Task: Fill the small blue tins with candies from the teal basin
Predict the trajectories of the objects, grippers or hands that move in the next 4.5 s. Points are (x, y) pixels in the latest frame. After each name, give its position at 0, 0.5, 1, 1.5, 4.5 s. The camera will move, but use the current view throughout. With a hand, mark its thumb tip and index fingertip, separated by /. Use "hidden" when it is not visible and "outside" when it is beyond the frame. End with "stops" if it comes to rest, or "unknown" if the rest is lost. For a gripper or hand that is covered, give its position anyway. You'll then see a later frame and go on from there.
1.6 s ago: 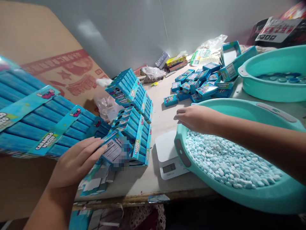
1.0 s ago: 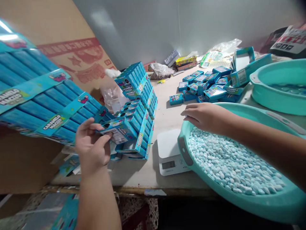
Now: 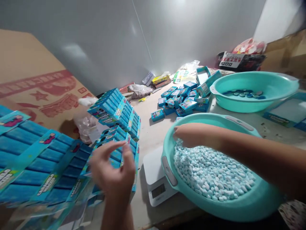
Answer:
small blue candy tin: (158, 115) (158, 115) (158, 117) hidden (164, 135)
right hand: (185, 144)/(179, 142) (206, 179)/(189, 159) (200, 182)/(184, 153) (193, 136)/(190, 137) (188, 123)/(183, 125)

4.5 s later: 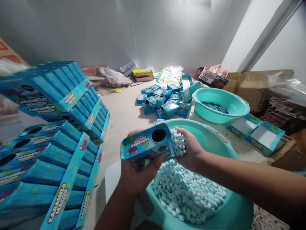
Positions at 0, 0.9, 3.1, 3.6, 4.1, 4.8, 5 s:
small blue candy tin: (147, 146) (179, 152) (179, 152) (177, 152) (174, 155) (171, 152) (171, 150)
handful of pale blue candies: (179, 142) (199, 125) (184, 146) (187, 143) hidden hidden hidden
left hand: (161, 152)/(146, 131) (181, 164)/(179, 151) (183, 172)/(176, 156) (178, 163)/(178, 150) (180, 168)/(178, 152) (182, 164)/(177, 148) (180, 159)/(175, 146)
right hand: (173, 129)/(168, 132) (200, 110)/(196, 110) (185, 129)/(182, 133) (189, 122)/(182, 135) (181, 144)/(180, 158) (178, 148)/(183, 155) (174, 146)/(180, 151)

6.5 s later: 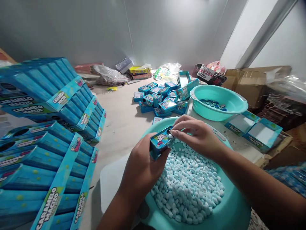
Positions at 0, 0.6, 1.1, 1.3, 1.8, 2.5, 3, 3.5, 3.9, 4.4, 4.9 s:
small blue candy tin: (162, 142) (165, 144) (155, 137) (156, 137) (160, 139) (160, 139) (156, 138) (176, 153) (175, 152) (173, 153) (173, 153)
handful of pale blue candies: hidden hidden hidden hidden hidden (172, 157) (185, 134) (188, 129) (188, 128) (184, 136) (183, 139)
left hand: (168, 148)/(161, 136) (168, 150)/(164, 138) (163, 144)/(155, 136) (162, 145)/(154, 137) (164, 147)/(158, 137) (165, 145)/(157, 135) (162, 145)/(154, 133) (176, 164)/(176, 148) (175, 163)/(175, 147) (176, 165)/(175, 148) (176, 164)/(175, 146)
right hand: (171, 133)/(170, 135) (175, 132)/(172, 130) (173, 143)/(167, 138) (166, 189)/(160, 158) (180, 226)/(156, 185) (168, 172)/(163, 163) (175, 146)/(176, 138) (179, 123)/(183, 118) (180, 122)/(186, 117) (183, 124)/(188, 122) (186, 119)/(188, 125)

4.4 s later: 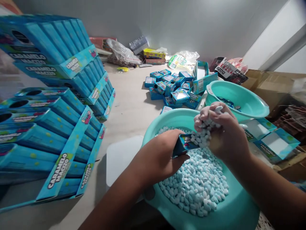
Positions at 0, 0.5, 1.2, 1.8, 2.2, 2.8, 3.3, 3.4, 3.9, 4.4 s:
small blue candy tin: (185, 144) (184, 144) (191, 144) (180, 134) (180, 133) (179, 133) (180, 135) (180, 137) (178, 132) (178, 133)
handful of pale blue candies: (206, 127) (204, 131) (207, 138) hidden hidden hidden hidden hidden hidden hidden
left hand: (187, 156)/(188, 140) (187, 155)/(188, 137) (189, 155)/(190, 135) (183, 143)/(182, 131) (182, 141)/(180, 128) (183, 141)/(179, 127) (182, 142)/(182, 128) (182, 143)/(183, 129) (182, 140)/(178, 125) (187, 144)/(184, 129)
right hand: (208, 114)/(214, 113) (213, 109)/(214, 116) (213, 110)/(210, 123) (188, 129)/(190, 130) (191, 123)/(190, 122) (199, 118)/(195, 116) (193, 125)/(191, 115) (191, 125)/(191, 119) (194, 124)/(190, 124) (192, 134)/(192, 139)

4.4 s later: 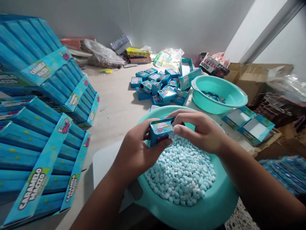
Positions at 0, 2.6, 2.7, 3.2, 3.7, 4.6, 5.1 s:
small blue candy tin: (162, 130) (100, 159) stops
small blue candy tin: (167, 93) (156, 106) (159, 107) (160, 117) (161, 117) (158, 127) (174, 145)
left hand: (170, 140)/(166, 126) (158, 136)/(155, 115) (159, 134)/(158, 117) (160, 137)/(161, 119) (160, 135)/(160, 115) (173, 137)/(162, 118) (181, 156)/(183, 141)
right hand: (171, 131)/(174, 135) (163, 164)/(157, 140) (165, 181)/(155, 149) (178, 196)/(159, 166) (151, 152)/(150, 144) (158, 126)/(144, 136) (194, 95)/(191, 94)

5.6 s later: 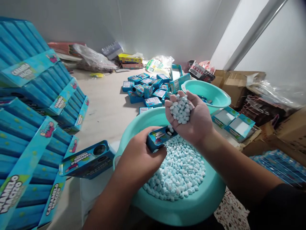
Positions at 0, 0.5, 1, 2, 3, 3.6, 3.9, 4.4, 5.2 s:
small blue candy tin: (162, 138) (161, 138) (161, 138) (160, 138) (152, 134) (146, 128) (140, 124) (149, 121) (146, 124)
handful of pale blue candies: (181, 110) (178, 115) (179, 116) (167, 129) hidden hidden hidden hidden hidden
left hand: (166, 147)/(166, 131) (165, 147)/(167, 130) (164, 146)/(166, 129) (162, 145)/(164, 130) (161, 140)/(156, 126) (156, 133)/(150, 120) (152, 130)/(145, 119) (155, 129)/(151, 116) (155, 130)/(149, 117)
right hand: (187, 90)/(176, 94) (184, 87)/(171, 99) (185, 88)/(182, 103) (188, 82)/(159, 108) (156, 124)/(157, 121) (164, 107)/(158, 107) (143, 157)/(144, 141) (134, 162)/(133, 165) (151, 135)/(142, 140)

